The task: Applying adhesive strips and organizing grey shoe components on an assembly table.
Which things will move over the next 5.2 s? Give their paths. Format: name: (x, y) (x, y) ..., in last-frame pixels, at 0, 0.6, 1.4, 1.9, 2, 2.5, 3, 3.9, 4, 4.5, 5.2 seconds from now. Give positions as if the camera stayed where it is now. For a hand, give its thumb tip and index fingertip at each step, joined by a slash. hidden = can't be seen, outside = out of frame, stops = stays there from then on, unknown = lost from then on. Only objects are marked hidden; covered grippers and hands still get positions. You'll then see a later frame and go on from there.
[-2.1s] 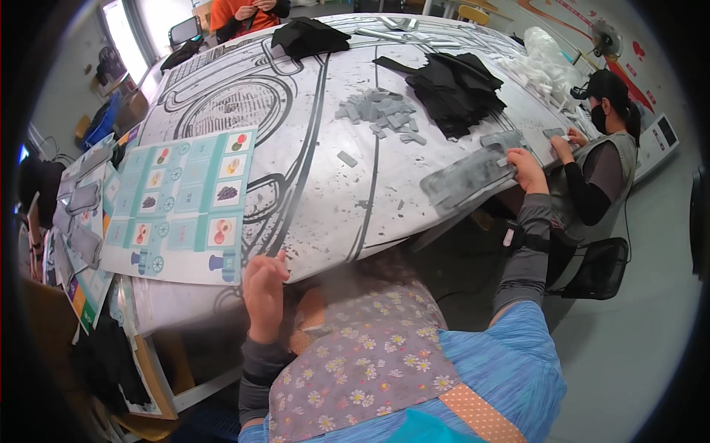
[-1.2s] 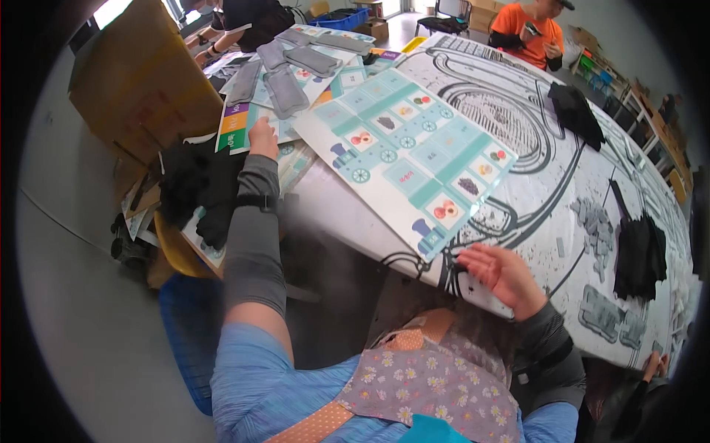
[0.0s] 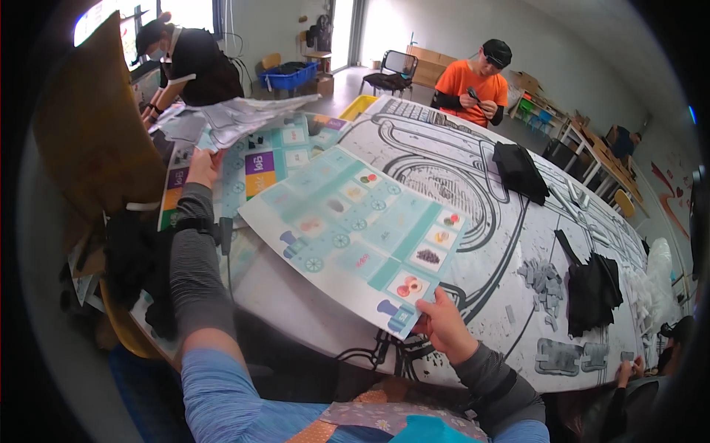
teal fruit-train poster: (355, 235) (292, 133) (245, 140) stops
teal fruit-train poster: (238, 120) (207, 50) (393, 240) (405, 302) stops
grey fleece pad with black backing: hidden hidden (494, 259) (460, 337) stops
grey fleece pad with black backing: hidden hidden (410, 253) (402, 316) stops
grey fleece pad with black backing: hidden hidden (308, 261) (333, 299) stops
grey fleece pad with black backing: hidden hidden (318, 171) (374, 243) stops
grey fleece pad with black backing: hidden hidden (392, 167) (418, 249) stops
grey fleece pad with black backing: hidden hidden (450, 168) (456, 258) stops
small grey strip: hidden hidden hidden hidden hidden hidden (532, 313) (483, 380) (486, 383) (480, 377) (467, 379)
left hand: (213, 149)/(209, 146) (160, 111)/(161, 103) (268, 248)/(281, 212) (285, 257)/(295, 251) (280, 254)/(286, 254) (306, 353)/(304, 324) (468, 384)/(484, 363) (473, 391)/(482, 377) (467, 392)/(473, 380) (439, 407)/(446, 402) (443, 409)/(444, 407)
right hand: (418, 302)/(416, 287) (337, 166)/(331, 153) (537, 276)/(515, 270) (525, 337)/(523, 338) (539, 319)/(542, 319) (530, 293)/(531, 291) (536, 317)/(531, 310) (488, 387)/(493, 376) (492, 382)/(496, 372) (486, 373)/(487, 368) (470, 374)/(471, 371)

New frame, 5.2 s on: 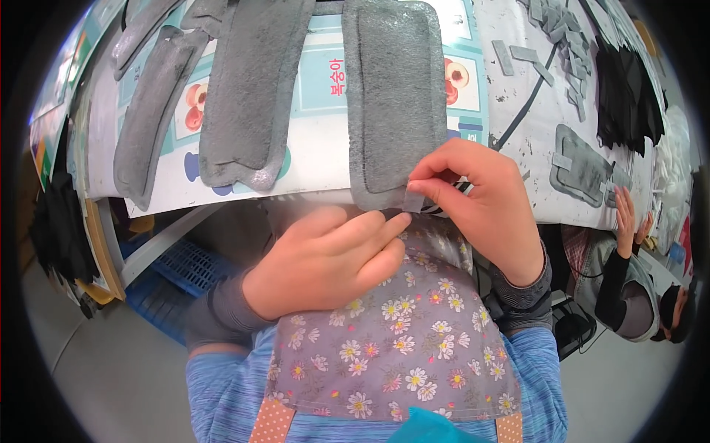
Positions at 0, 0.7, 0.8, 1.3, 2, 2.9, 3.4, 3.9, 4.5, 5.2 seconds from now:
small grey strip: hidden hidden hidden hidden (365, 238) outside outside (418, 19) (415, 20) (411, 16)
left hand: (376, 255)/(373, 252) (380, 249)/(385, 239) (381, 250)/(386, 238) (382, 251)/(387, 237) (374, 245)/(371, 225) (374, 276)/(361, 251) (377, 266)/(363, 239) (375, 269)/(364, 238) (375, 266)/(366, 235) (367, 272)/(363, 242)
right hand: (421, 184)/(425, 177) (417, 178)/(421, 161) (418, 172)/(425, 152) (435, 200)/(434, 179) (400, 267)/(384, 234) outside outside (419, 2)/(427, 6) (417, 4)/(426, 8) (419, 20)/(443, 11)

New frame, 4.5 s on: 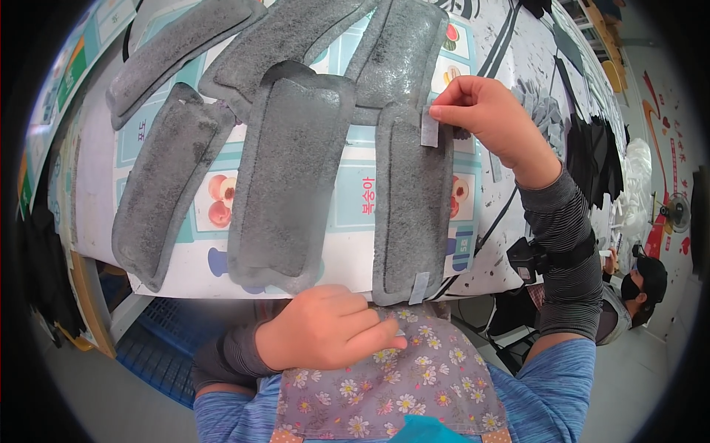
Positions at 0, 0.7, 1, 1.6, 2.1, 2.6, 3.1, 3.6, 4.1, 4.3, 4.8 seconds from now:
small grey strip: hidden hidden (387, 346) (299, 283) (280, 281) (286, 275) (280, 276) stops
small grey strip: hidden hidden hidden hidden hidden hidden hidden hidden (525, 112) (505, 65) (325, 87)
left hand: (391, 347)/(387, 327) (388, 353)/(389, 335) (362, 352)/(363, 343) (324, 371)/(301, 362) (305, 319)/(283, 327) (297, 300)/(284, 312) (296, 297)/(287, 309) (286, 319)/(277, 317) (273, 336)/(267, 336) (274, 332)/(269, 336) (266, 328)/(263, 330)
right hand: (435, 112)/(439, 113) (436, 133)/(458, 125) (403, 324)/(398, 296) (332, 282)/(310, 274) (292, 265)/(296, 252) (291, 265)/(288, 248) (302, 258)/(289, 245) (520, 159)/(521, 141) (525, 118)/(522, 112) (505, 59)/(491, 50) (345, 62)/(348, 50)

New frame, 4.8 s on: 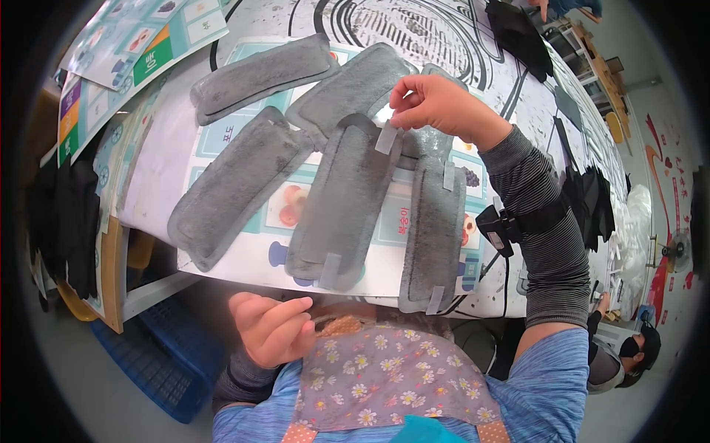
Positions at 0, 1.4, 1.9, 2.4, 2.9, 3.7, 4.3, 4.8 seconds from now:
small grey strip: hidden hidden hidden hidden (514, 156) (513, 116) (459, 80) (454, 84)
right hand: (396, 121)/(398, 112) (378, 141)/(393, 125) (384, 125)/(398, 111) (445, 92)/(454, 94) (516, 162)/(519, 154) (515, 109)/(509, 104) (461, 72)/(470, 68) (452, 79)/(464, 74)

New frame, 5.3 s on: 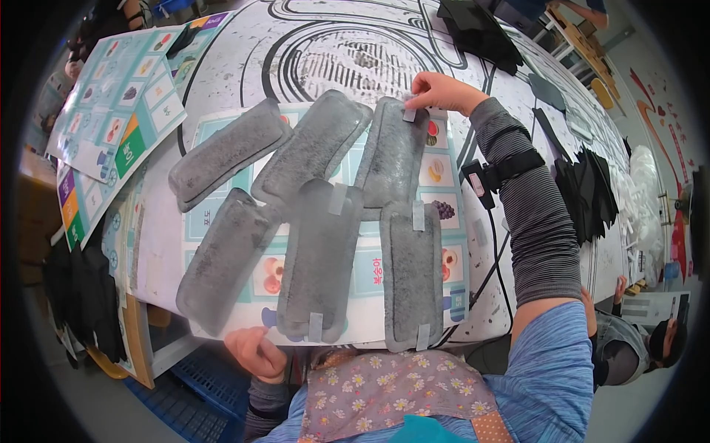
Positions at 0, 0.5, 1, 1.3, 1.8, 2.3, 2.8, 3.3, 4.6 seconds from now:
grey fleece pad with black backing: (412, 275) (412, 275) (412, 275) (412, 275) (412, 275) (414, 275) (455, 233) (459, 137) (473, 166)
small grey strip: (423, 337) (423, 337) (423, 337) (423, 337) (423, 337) (423, 337) (495, 224) (540, 104) hidden
left hand: (261, 336)/(261, 332) (256, 332)/(257, 325) (272, 349)/(269, 338) (325, 347)/(328, 346) (317, 347)/(316, 345) (313, 334)/(313, 327) (315, 333)/(314, 322) (319, 334)/(317, 322) (334, 186)/(347, 183)
right hand: (408, 110)/(418, 99) (423, 88)/(436, 79) (438, 234)/(446, 224) (420, 353)/(423, 337) (430, 339)/(426, 336) (434, 334)/(426, 341) (487, 252)/(509, 224) (521, 111)/(526, 99) (532, 165)/(530, 125)

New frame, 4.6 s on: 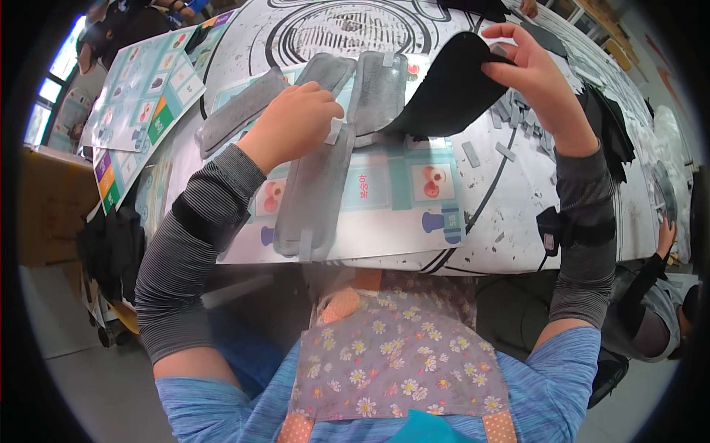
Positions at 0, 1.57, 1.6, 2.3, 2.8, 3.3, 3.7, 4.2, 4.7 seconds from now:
grey fleece pad with black backing: (449, 91) (464, 195) (469, 206) (615, 242) (657, 234) (602, 223) (597, 220) (606, 217) (597, 220)
small grey strip: hidden hidden hidden hidden hidden (619, 232) (617, 229) (615, 225) (611, 219)
left hand: (322, 120)/(333, 117) (377, 60)/(374, 62) (376, 59)/(372, 62) (371, 55)/(367, 58) (362, 28)/(367, 28) (331, 61)/(343, 56) (336, 74)/(347, 67) (367, 93)/(382, 82) (558, 230)/(563, 233)
right hand: (487, 67)/(479, 35) (490, 267)/(513, 241) (492, 274)/(515, 249) (644, 252)/(658, 241) (670, 248)/(681, 257) (577, 228)/(594, 219) (584, 223)/(588, 218) (586, 224)/(589, 217) (574, 242)/(591, 224)

